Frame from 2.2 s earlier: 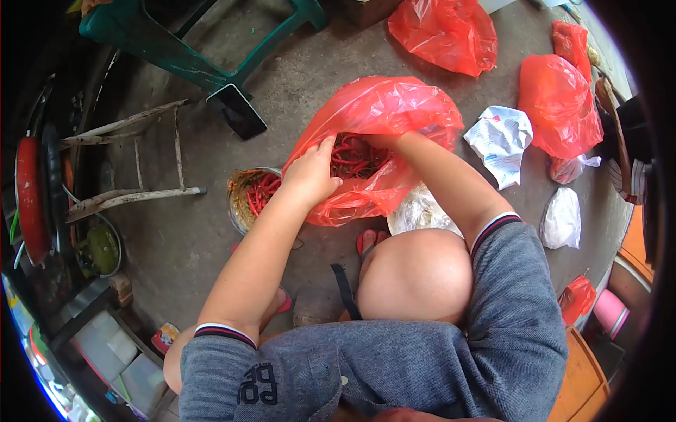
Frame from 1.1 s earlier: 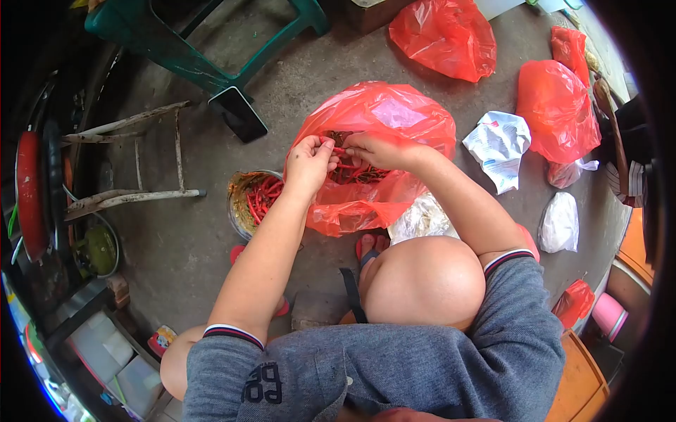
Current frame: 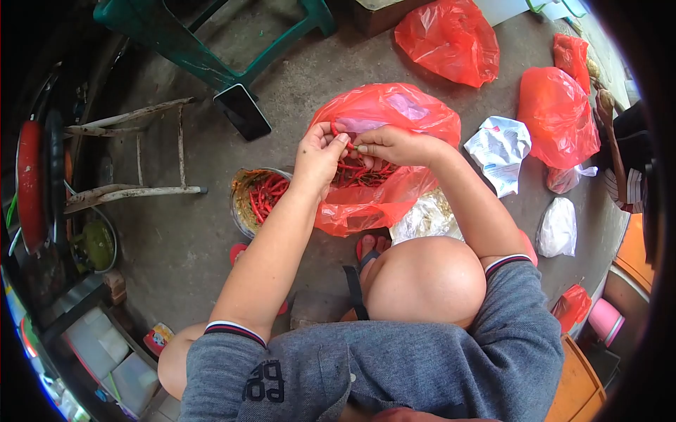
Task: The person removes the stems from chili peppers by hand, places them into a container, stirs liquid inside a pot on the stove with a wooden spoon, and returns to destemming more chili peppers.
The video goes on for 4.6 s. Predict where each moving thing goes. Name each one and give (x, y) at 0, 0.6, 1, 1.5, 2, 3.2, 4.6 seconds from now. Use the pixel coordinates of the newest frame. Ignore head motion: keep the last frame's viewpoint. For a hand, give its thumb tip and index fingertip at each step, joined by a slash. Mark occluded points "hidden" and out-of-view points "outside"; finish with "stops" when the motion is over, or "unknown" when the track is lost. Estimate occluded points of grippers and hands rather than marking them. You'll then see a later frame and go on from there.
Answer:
bunch of red chili peppers: (339, 137) (330, 139) (338, 146) (345, 151) (350, 154) hidden hidden
left hand: (346, 135)/(344, 128) (338, 139)/(327, 134) (336, 138)/(334, 127) (344, 159)/(354, 144) (355, 157)/(353, 149) (354, 135)/(359, 136) (356, 152)/(360, 155)
right hand: (357, 149)/(357, 159) (355, 135)/(350, 151) (366, 168)/(354, 167) (373, 133)/(361, 123) (365, 154)/(354, 149) (385, 110)/(379, 104) (365, 146)/(359, 137)

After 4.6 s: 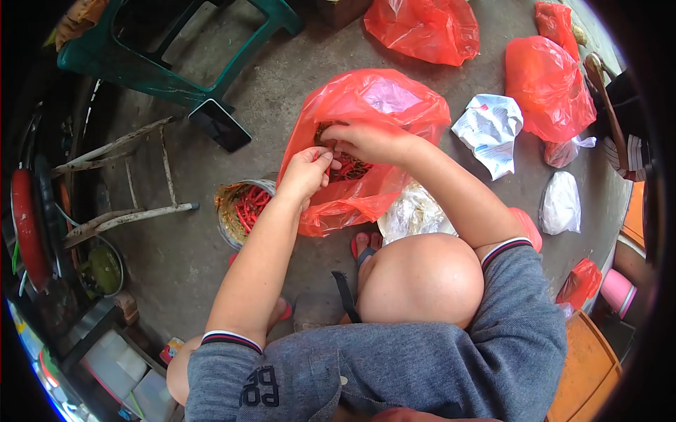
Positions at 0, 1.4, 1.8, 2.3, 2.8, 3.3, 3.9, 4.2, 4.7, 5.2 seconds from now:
red plastic bag of chili peppers: (364, 150) (358, 147) (362, 144) (357, 154) (356, 153) (349, 155) (357, 157) stops
left hand: (332, 152)/(337, 154) (230, 189)/(229, 179) (349, 209)/(352, 173) (330, 229)/(339, 221) (339, 194)/(328, 181) (311, 156)/(310, 139) (325, 157)/(320, 153) (327, 148)/(329, 150) (327, 157)/(327, 156) (328, 158)/(328, 153)
right hand: (339, 146)/(332, 137) (357, 144)/(352, 133) (363, 149)/(350, 146) (371, 174)/(361, 175) (337, 129)/(330, 126) (330, 132)/(326, 124) (338, 150)/(336, 154) (336, 153)/(333, 149) (337, 149)/(330, 139) (334, 151)/(330, 149)

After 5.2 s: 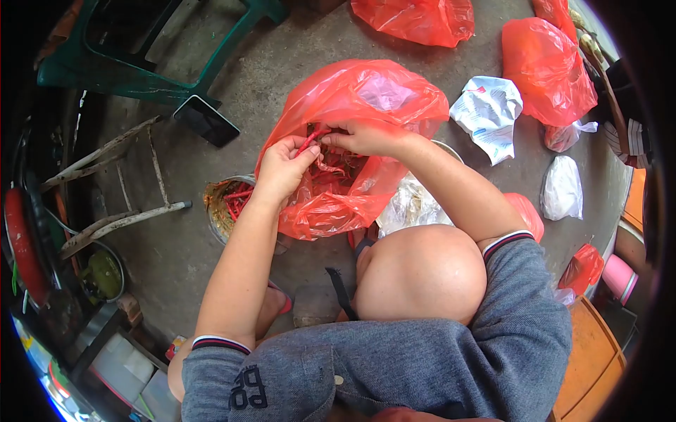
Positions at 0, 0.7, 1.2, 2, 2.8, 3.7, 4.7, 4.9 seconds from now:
bunch of red chili peppers: (308, 141) (313, 153) (276, 121) (270, 122) hidden hidden hidden hidden
red chili pepper: hidden hidden hidden hidden hidden (318, 150) (249, 216) hidden
left hand: (317, 148)/(316, 143) (316, 166)/(319, 161) (284, 119)/(286, 112) (276, 128)/(279, 115) (238, 207)/(234, 188) (316, 146)/(312, 140) (239, 207)/(244, 184) (230, 229)/(232, 215)
right hand: (322, 141)/(319, 139) (343, 128)/(338, 131) (308, 155)/(307, 152) (310, 136)/(304, 152) (358, 127)/(353, 113) (327, 128)/(330, 126) (336, 118)/(324, 104) (316, 144)/(306, 133)

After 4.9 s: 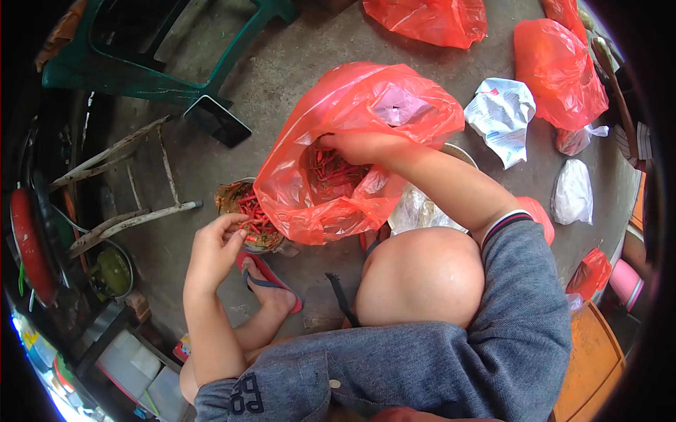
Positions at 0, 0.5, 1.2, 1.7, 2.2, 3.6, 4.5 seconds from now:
red chili pepper: hidden hidden (322, 158) (319, 157) (313, 169) hidden hidden
left hand: (242, 232)/(244, 217) (317, 185)/(320, 173) (314, 154)/(315, 149) (325, 153)/(321, 143) (316, 165)/(315, 154) (349, 239)/(352, 218) (320, 164)/(312, 147)
right hand: (329, 145)/(319, 134) (341, 143)/(329, 129) (351, 160)/(346, 154) (341, 153)/(339, 150) (352, 145)/(345, 136) unknown

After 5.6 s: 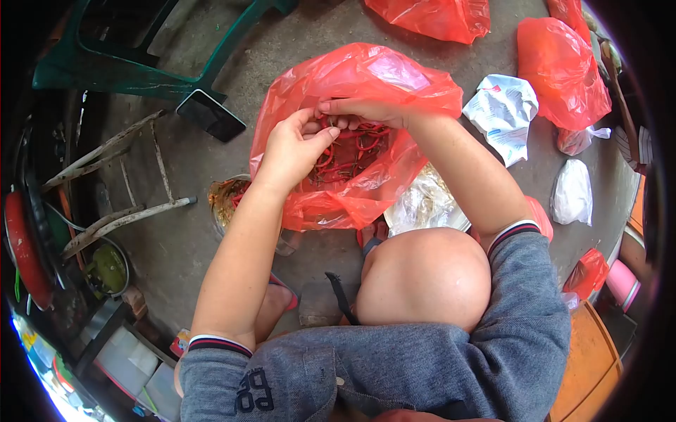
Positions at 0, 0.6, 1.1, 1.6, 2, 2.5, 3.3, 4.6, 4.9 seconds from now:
bunch of red chili peppers: hidden (320, 145) (317, 155) (323, 150) (324, 157) (317, 160) (318, 152) (311, 187) (300, 175)
left hand: (332, 128)/(325, 112) (318, 147)/(320, 131) (317, 163)/(316, 144) (334, 148)/(333, 146) (338, 157)/(340, 157) (319, 147)/(324, 145) (315, 144)/(318, 137) (314, 187)/(320, 180) (305, 167)/(308, 161)
right hand: (322, 107)/(324, 116) (353, 98)/(359, 94) (349, 112)/(354, 110) (345, 147)/(339, 139) (348, 150)/(345, 149) (366, 140)/(356, 124) (355, 148)/(347, 133) (350, 172)/(348, 184) (355, 153)/(335, 141)

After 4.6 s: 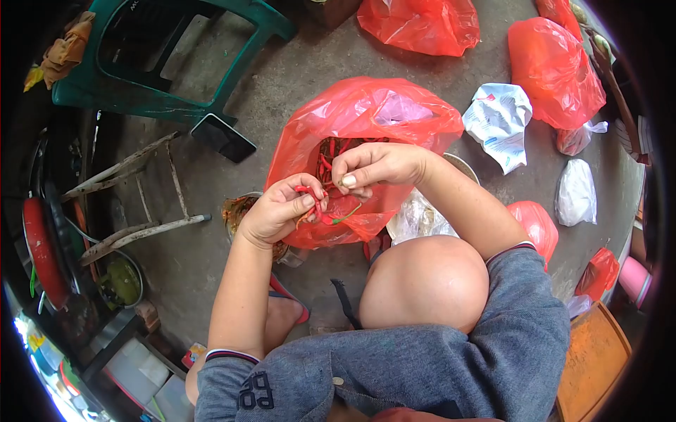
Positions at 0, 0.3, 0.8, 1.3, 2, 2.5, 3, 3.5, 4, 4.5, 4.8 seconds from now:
bunch of red chili peppers: (313, 200) (304, 191) (302, 192) (293, 183) (293, 205) (227, 232) hidden hidden hidden hidden hidden
thin chili pepper: hidden hidden hidden hidden hidden hidden hidden (332, 169) (322, 174) (296, 215) hidden
left hand: (314, 201)/(320, 194) (307, 184)/(310, 178) (308, 188)/(308, 180) (295, 186)/(289, 179) (294, 219)/(297, 210) (230, 231)/(232, 224) (244, 230)/(238, 211) (327, 184)/(327, 164) (319, 178)/(320, 170) (288, 188)/(293, 183) (237, 227)/(234, 212)
right hand: (345, 186)/(345, 197) (354, 169)/(335, 160) (335, 191)/(335, 192) (325, 166)/(321, 174) (319, 188)/(317, 199) (349, 155)/(350, 155) (333, 167)/(325, 164) (334, 163)/(336, 171) (335, 172)/(335, 165) (341, 177)/(339, 183) (350, 165)/(338, 157)

